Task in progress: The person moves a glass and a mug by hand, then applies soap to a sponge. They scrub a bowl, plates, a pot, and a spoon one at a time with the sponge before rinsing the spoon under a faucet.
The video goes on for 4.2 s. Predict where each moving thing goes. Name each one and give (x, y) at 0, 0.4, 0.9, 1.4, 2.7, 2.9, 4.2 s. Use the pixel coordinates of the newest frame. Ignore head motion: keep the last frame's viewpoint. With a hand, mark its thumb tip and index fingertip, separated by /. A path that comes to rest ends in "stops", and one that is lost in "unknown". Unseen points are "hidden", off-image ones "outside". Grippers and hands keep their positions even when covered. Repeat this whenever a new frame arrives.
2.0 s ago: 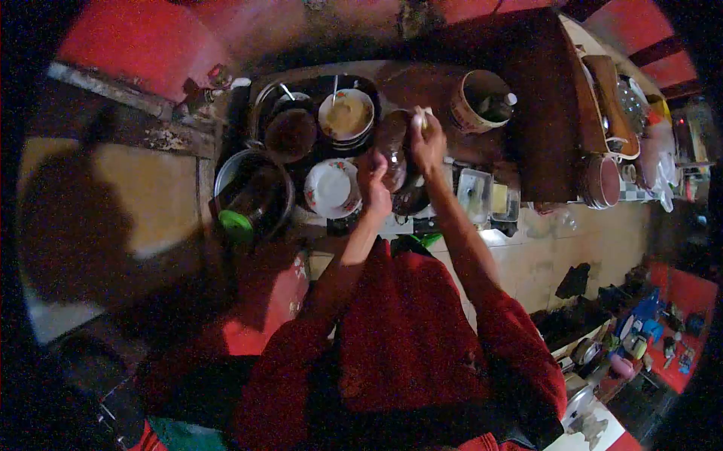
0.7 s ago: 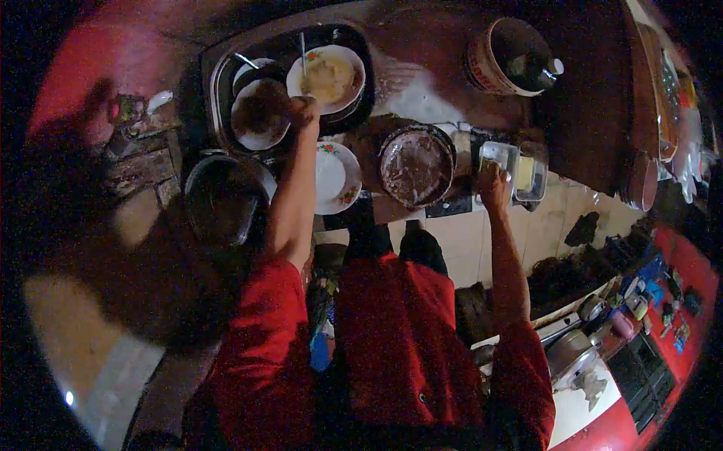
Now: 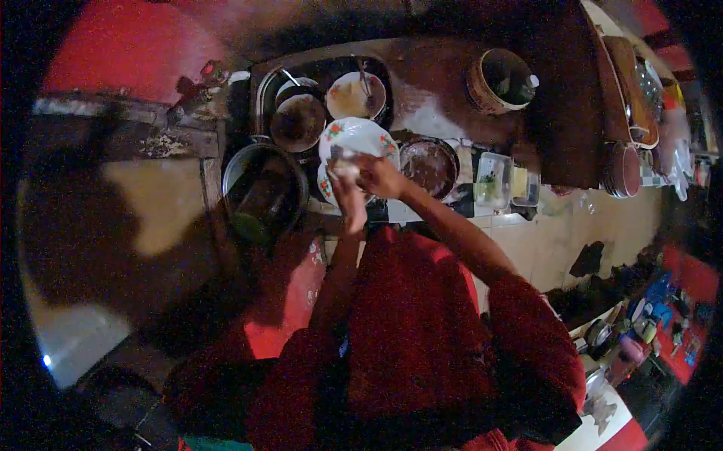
yellow sponge: (343, 169) (391, 154) (436, 110) (415, 98) (423, 136) (394, 129) (475, 101)
white bowl with red flowers: (358, 149) (381, 160) (403, 133) (410, 149) (350, 175) stops
white bowl with red flowers: (355, 98) (355, 98) (355, 98) (355, 98) (356, 92) (355, 115) (413, 123)
left hand: (349, 168)/(335, 162) (362, 172)/(364, 164) (370, 148)/(379, 142) (415, 167)/(411, 152) (351, 105)/(347, 106) (355, 126)/(340, 120) (382, 146)/(383, 132)
right hand: (359, 169)/(354, 154) (392, 174)/(389, 156) (414, 133)/(419, 120) (411, 113)/(414, 101) (418, 142)/(425, 131) (393, 137)/(398, 121) (448, 102)/(453, 95)

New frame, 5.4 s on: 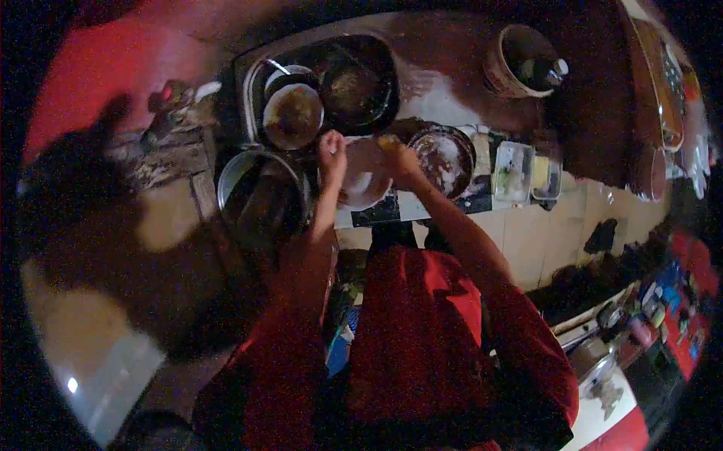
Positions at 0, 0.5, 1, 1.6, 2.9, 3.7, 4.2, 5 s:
yellow sponge: (387, 143) (516, 164) (413, 151) (351, 182) (470, 103) (481, 147) (510, 158) (427, 140)
white bowl with red flowers: (364, 173) (350, 180) stops
dark brown glass plate: (354, 88) (353, 83) (347, 132) (351, 164) (435, 154) (437, 166) (442, 171) (442, 171)
dark brown glass plate: hidden hidden (351, 85) (351, 85) (351, 85) (351, 85) (357, 90) (345, 105)
left hand: (341, 134)/(337, 131) (344, 99)/(342, 106) (343, 155)/(319, 147) (365, 195)/(337, 177) (412, 170)/(408, 157) (427, 210)/(435, 190) (330, 85)/(322, 83) (337, 115)/(313, 99)
right hand: (378, 158)/(385, 143) (509, 161)/(517, 157) (421, 171)/(422, 144) (366, 175)/(352, 168) (464, 116)/(474, 92) (467, 152)/(467, 144) (502, 173)/(512, 158) (435, 157)/(438, 138)

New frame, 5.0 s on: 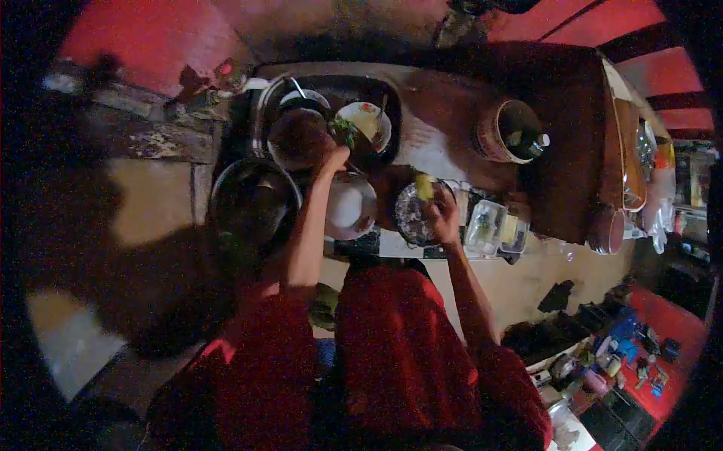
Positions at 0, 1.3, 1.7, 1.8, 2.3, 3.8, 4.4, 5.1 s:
yellow sponge: (424, 186) (382, 210) (480, 183) (497, 179) (448, 206) (417, 168) (434, 197) (511, 172)
dark brown glass plate: (355, 141) (393, 205) (403, 183) (417, 175) (436, 194) (429, 210) stops
white bowl with red flowers: (366, 124) (366, 124) (366, 124) (366, 124) (366, 124) (365, 156) (415, 199) (447, 154)
left hand: (348, 148)/(329, 128) (380, 236)/(380, 227) (369, 194)/(402, 184) (372, 187)/(398, 167) (424, 211)/(421, 200) (361, 171)/(349, 157) (396, 204)/(389, 191) (426, 168)/(424, 153)
right hand: (428, 202)/(433, 186) (394, 232)/(392, 199) (458, 198)/(458, 180) (471, 186)/(482, 176) (446, 202)/(454, 179) (412, 181)/(418, 170) (430, 215)/(433, 190) (491, 181)/(503, 171)

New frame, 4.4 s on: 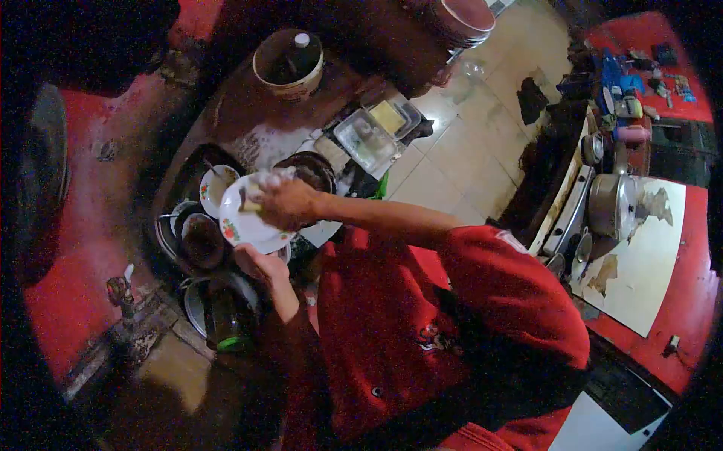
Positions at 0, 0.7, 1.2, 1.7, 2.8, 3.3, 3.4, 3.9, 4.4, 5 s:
yellow sponge: (253, 203) (250, 132) (235, 186) (237, 209) (358, 142) (266, 185) (228, 222) (193, 236) (229, 231) (213, 151)
white bowl with red flowers: (256, 212) (230, 168) (242, 190) (253, 240) (256, 259) stops
white bowl with red flowers: (219, 188) (219, 188) (219, 188) (219, 188) (227, 192) (200, 213) (205, 225) (216, 243) (235, 233) (211, 210)
left hand: (239, 238)/(242, 227) (219, 202)/(216, 190) (260, 215)/(247, 205) (239, 239)/(225, 234) (208, 198)/(197, 194) (199, 229)/(183, 227) (209, 245)/(196, 235) (224, 262)/(212, 256) (242, 260)/(236, 249) (214, 247)/(211, 233)
right hand: (265, 216)/(247, 201) (239, 163)/(248, 138) (239, 194)/(233, 175) (240, 219)/(234, 211) (359, 151)/(357, 138) (275, 193)/(271, 182) (241, 216)/(225, 211) (207, 240)/(190, 231) (247, 241)/(224, 233) (218, 175)/(211, 167)

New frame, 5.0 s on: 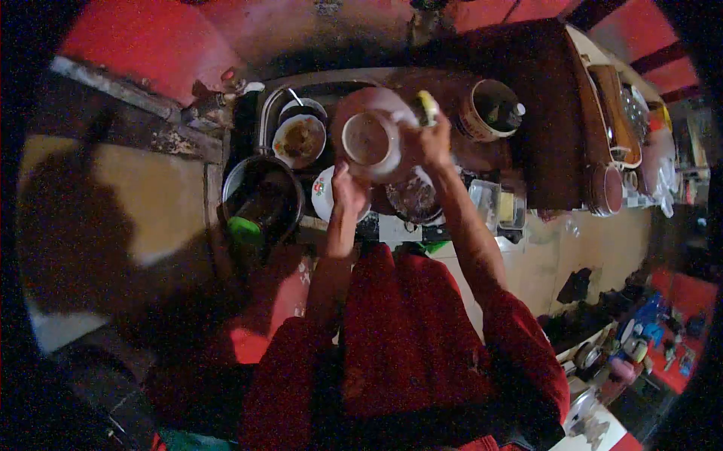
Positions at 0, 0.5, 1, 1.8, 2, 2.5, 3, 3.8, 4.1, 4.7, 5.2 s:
yellow sponge: (426, 107) (353, 171) (370, 151) (411, 166) (411, 173) (364, 158) (364, 163) (374, 190) (460, 103) (372, 177) (381, 141)
white bowl with red flowers: (374, 134) (358, 155) (347, 184) (339, 197) stops
white bowl with red flowers: (299, 141) (299, 141) (299, 141) (294, 136) (296, 137) (331, 156) (386, 177) (396, 169) (394, 125) (380, 152) (358, 176)
left hand: (344, 157)/(351, 147) (362, 180)/(358, 168) (343, 181)/(336, 169) (307, 130)/(304, 133) (302, 129)/(298, 133) (333, 170)/(326, 164) (357, 196)/(352, 186) (346, 147)/(369, 153) (365, 155)/(367, 145) (373, 187)/(374, 178) (371, 192)/(371, 179)
right hand: (411, 122)/(410, 113) (356, 177)/(345, 147) (364, 160)/(365, 150) (401, 171)/(412, 164) (401, 177)/(412, 169) (368, 165)/(368, 143) (375, 187)/(368, 173) (386, 210)/(385, 177) (428, 111)/(431, 99) (374, 185)/(365, 168) (377, 154)/(372, 143)

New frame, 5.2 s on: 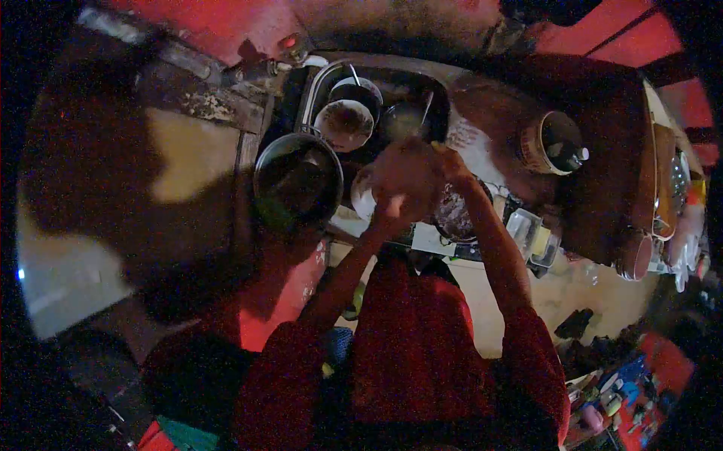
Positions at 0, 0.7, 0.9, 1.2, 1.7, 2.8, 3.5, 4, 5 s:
yellow sponge: (438, 147) (517, 202) (523, 231) (530, 230) (426, 194) (541, 156) (451, 142) (466, 164) (529, 225)
white bowl with red flowers: (407, 180) (379, 194) (379, 194) (379, 194) (379, 194) (379, 194) (379, 194) hidden hidden
white bowl with grey flowers: (343, 125) (332, 125) (337, 119) (369, 127) (411, 183) (478, 161) (413, 170) (390, 188) (390, 188)
left hand: (418, 203)/(420, 187) (350, 113)/(349, 112) (349, 116)/(344, 116) (360, 139)/(344, 134) (392, 198)/(399, 190) (439, 173)/(442, 155) (416, 210)/(422, 190) (357, 121)/(355, 120) (349, 114)/(339, 113)
right hand: (431, 159)/(427, 146) (503, 208)/(512, 198) (515, 237)/(523, 223) (517, 227)/(523, 218) (433, 209)/(428, 188) (519, 156)/(524, 143) (438, 155)/(441, 148) (454, 170)/(465, 161) (525, 228)/(528, 218)

